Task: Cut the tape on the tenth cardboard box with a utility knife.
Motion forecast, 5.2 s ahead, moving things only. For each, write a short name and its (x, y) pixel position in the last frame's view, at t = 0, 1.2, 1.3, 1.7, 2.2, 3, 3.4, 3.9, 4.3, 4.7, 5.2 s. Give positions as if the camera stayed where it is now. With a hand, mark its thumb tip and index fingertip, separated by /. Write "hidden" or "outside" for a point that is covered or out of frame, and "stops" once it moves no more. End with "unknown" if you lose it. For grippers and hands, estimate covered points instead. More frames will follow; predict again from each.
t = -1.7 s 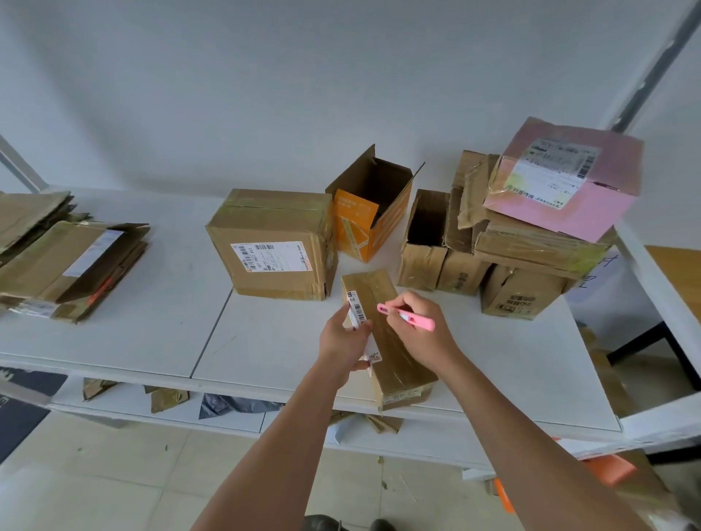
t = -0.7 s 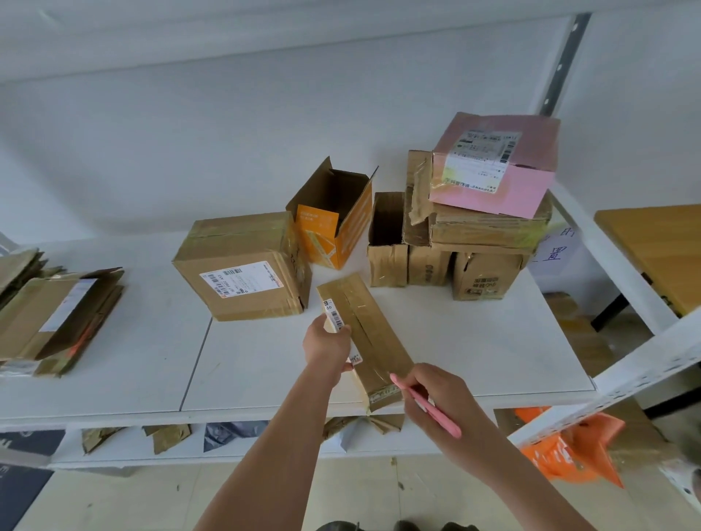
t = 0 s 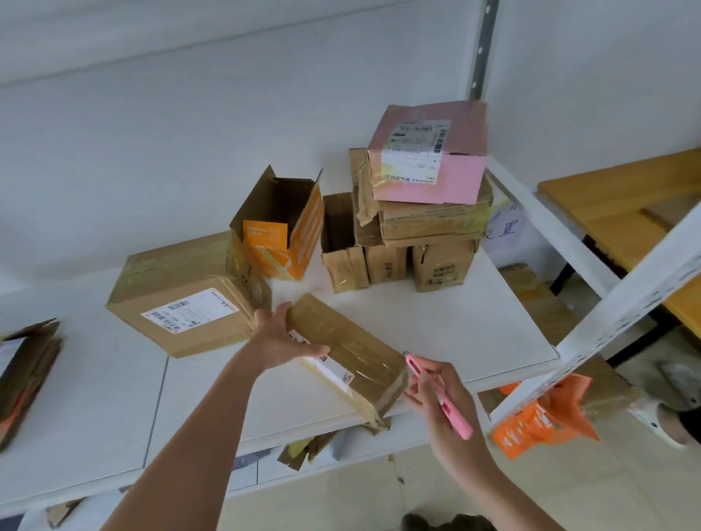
narrow brown cardboard box: (345, 356) (316, 357) (316, 357) (317, 357) (316, 356) (315, 352) (331, 358) (334, 353) (321, 347) stops
pink utility knife: (438, 396) (425, 341) (422, 343) (421, 344) (423, 352) (446, 369) (428, 378) (433, 385) (427, 340) (427, 348) (431, 354)
left hand: (330, 349)/(289, 304) (311, 355)/(298, 317) (314, 359)/(299, 317) (319, 365)/(299, 317) (317, 363)/(297, 316) (332, 341)/(283, 330) (316, 333)/(297, 310) (324, 332)/(301, 304) (316, 337)/(306, 309) (338, 352)/(308, 312) (337, 349)/(306, 310)
right hand: (418, 380)/(410, 364) (405, 327)/(401, 328) (401, 331)/(397, 332) (398, 333)/(394, 335) (398, 339)/(397, 345) (421, 350)/(419, 353) (409, 357)/(409, 360) (414, 360)/(414, 361) (407, 321)/(404, 325) (405, 333)/(403, 335) (407, 339)/(404, 346)

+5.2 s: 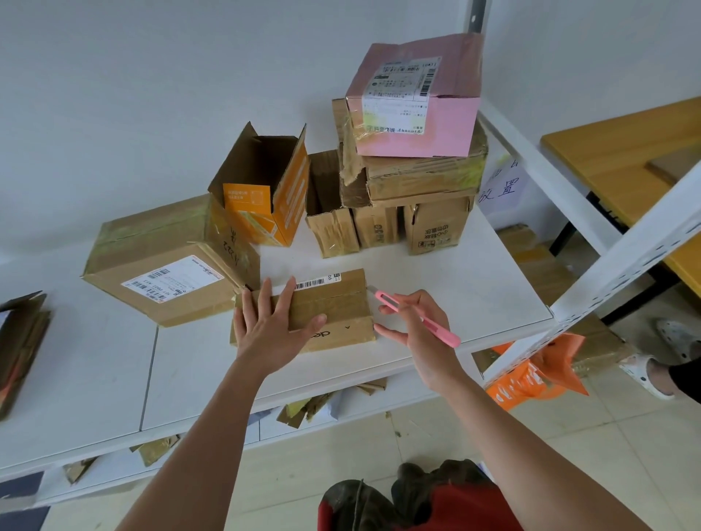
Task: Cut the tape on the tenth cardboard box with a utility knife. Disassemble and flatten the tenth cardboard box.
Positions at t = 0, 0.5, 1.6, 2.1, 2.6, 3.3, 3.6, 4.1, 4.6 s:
narrow brown cardboard box: (308, 312) (306, 315) (280, 344) (275, 350) (279, 350) (279, 323) (269, 336) (279, 337) (289, 333)
pink utility knife: (416, 317) (426, 334) (373, 324) stops
left hand: (323, 315)/(292, 277) (324, 318)/(293, 277) (272, 329)/(214, 322) (273, 340)/(226, 323) (271, 343)/(228, 316) (282, 314)/(221, 311) (262, 362)/(253, 328) (263, 338)/(213, 313) (238, 348)/(213, 292)
right hand: (396, 303)/(393, 310) (403, 321)/(403, 329) (299, 336)/(295, 303) (289, 333)/(299, 312) (301, 331)/(301, 320) (304, 296)/(312, 304) (285, 297)/(294, 306) (302, 302)/(308, 309) (313, 302)/(317, 306)

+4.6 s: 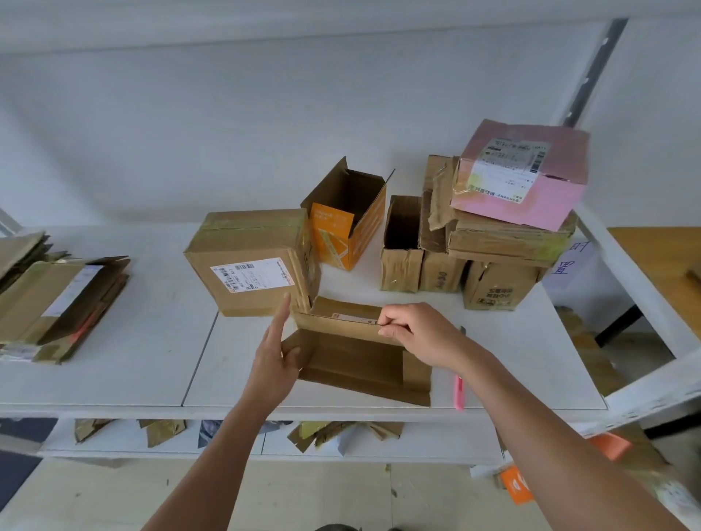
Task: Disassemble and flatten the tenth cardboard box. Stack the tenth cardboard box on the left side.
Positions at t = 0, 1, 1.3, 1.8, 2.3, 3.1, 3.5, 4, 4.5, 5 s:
narrow brown cardboard box: (359, 350) (350, 345) (348, 369) (346, 362) (305, 364) (283, 354) stops
large taped brown cardboard box: (254, 262) (254, 262) (254, 262) (254, 262) (254, 262) (253, 259) (241, 233) (334, 310) (349, 324) (368, 334)
left hand: (295, 352)/(292, 295) (265, 348)/(290, 317) (259, 381)/(283, 380) (310, 376)/(288, 346) (265, 375)/(243, 344) (201, 255)/(203, 251) (168, 232)/(179, 225) (268, 245)/(283, 247) (314, 283)/(297, 270) (341, 290)/(307, 270)
right hand: (379, 328)/(381, 333) (413, 360)/(402, 332) (392, 385)/(380, 369) (361, 373)/(372, 337) (349, 374)/(355, 343) (290, 235)/(313, 217) (285, 219)/(313, 185) (380, 295)/(401, 276) (441, 332)/(433, 323) (468, 368)/(465, 357)

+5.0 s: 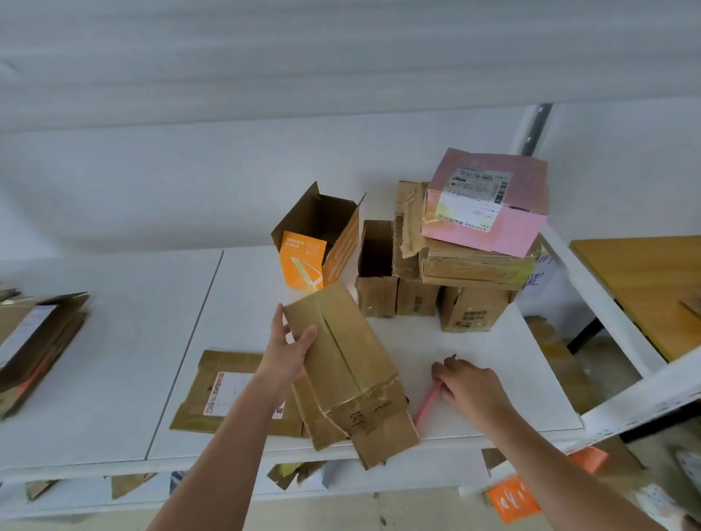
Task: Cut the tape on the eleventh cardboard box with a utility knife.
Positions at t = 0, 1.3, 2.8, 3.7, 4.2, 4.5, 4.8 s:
large taped brown cardboard box: (345, 367) (367, 369) (363, 371) (366, 374) (320, 348) (323, 341) (322, 339)
pink utility knife: (432, 397) (376, 316) (419, 403) (476, 454) (425, 336) (445, 341) (437, 341)
left hand: (315, 324)/(279, 302) (337, 321)/(313, 301) (331, 323)/(314, 302) (336, 318)/(335, 293) (285, 329)/(257, 310) (303, 321)/(299, 294) (322, 326)/(299, 291)
right hand: (448, 395)/(444, 383) (363, 302)/(366, 302) (389, 377)/(396, 389) (435, 402)/(434, 400) (393, 315)/(393, 315) (413, 318)/(408, 322) (405, 319)/(401, 321)

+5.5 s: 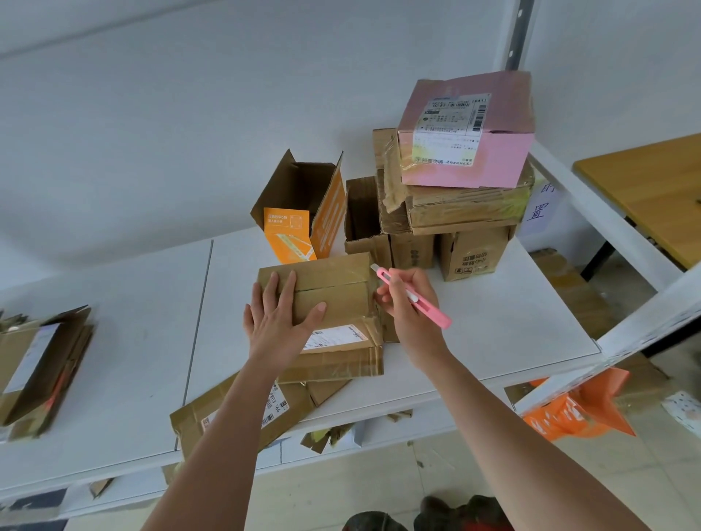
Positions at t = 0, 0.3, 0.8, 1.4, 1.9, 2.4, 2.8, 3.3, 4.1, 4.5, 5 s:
large taped brown cardboard box: (321, 312) (321, 313) (320, 314) (320, 313) (322, 314) (322, 314) (311, 310) (250, 296) (221, 325) (260, 312) (278, 300)
pink utility knife: (411, 296) (405, 301) (411, 302) (412, 303) (412, 323) (442, 329) (396, 326) (342, 279) (296, 308) (346, 268) (382, 306)
left hand: (321, 301)/(290, 270) (320, 302)/(289, 271) (320, 304)/(288, 272) (322, 303)/(291, 271) (324, 301)/(292, 270) (322, 297)/(287, 267) (283, 293)/(259, 274) (199, 294)/(174, 281) (192, 327)/(198, 349) (280, 321)/(247, 336) (297, 300)/(273, 267)
right hand: (390, 276)/(387, 280) (386, 281)/(382, 283) (393, 280)/(388, 283) (391, 284)/(388, 286) (390, 305)/(389, 308) (410, 308)/(409, 314) (378, 299)/(376, 299) (321, 255)/(322, 253) (269, 291)/(270, 295) (320, 256)/(322, 259) (359, 281)/(358, 285)

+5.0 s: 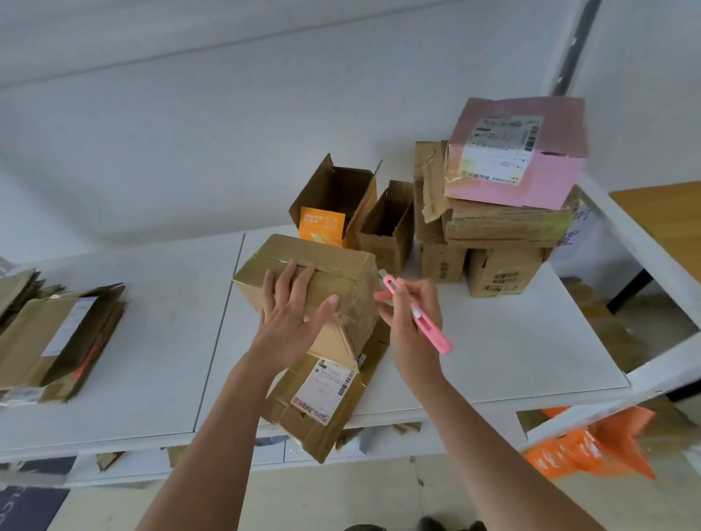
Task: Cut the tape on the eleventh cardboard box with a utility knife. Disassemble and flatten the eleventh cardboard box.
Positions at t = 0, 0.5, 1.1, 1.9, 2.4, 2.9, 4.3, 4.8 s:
large taped brown cardboard box: (312, 296) (309, 295) (308, 294) (308, 296) (310, 296) (311, 297) (277, 290) (284, 298)
pink utility knife: (416, 312) (400, 310) (402, 314) (394, 331) (388, 352) (439, 345) stops
left hand: (333, 297)/(309, 263) (324, 296)/(310, 264) (325, 295)/(310, 264) (325, 296)/(309, 265) (324, 294)/(308, 266) (321, 292)/(305, 264) (268, 303)/(239, 288) (282, 311)/(240, 283)
right hand: (395, 286)/(395, 290) (383, 286)/(383, 284) (386, 287)/(385, 289) (373, 302)/(372, 306) (367, 319)/(367, 328) (412, 316)/(412, 316) (306, 334)/(303, 281) (280, 301)/(309, 229)

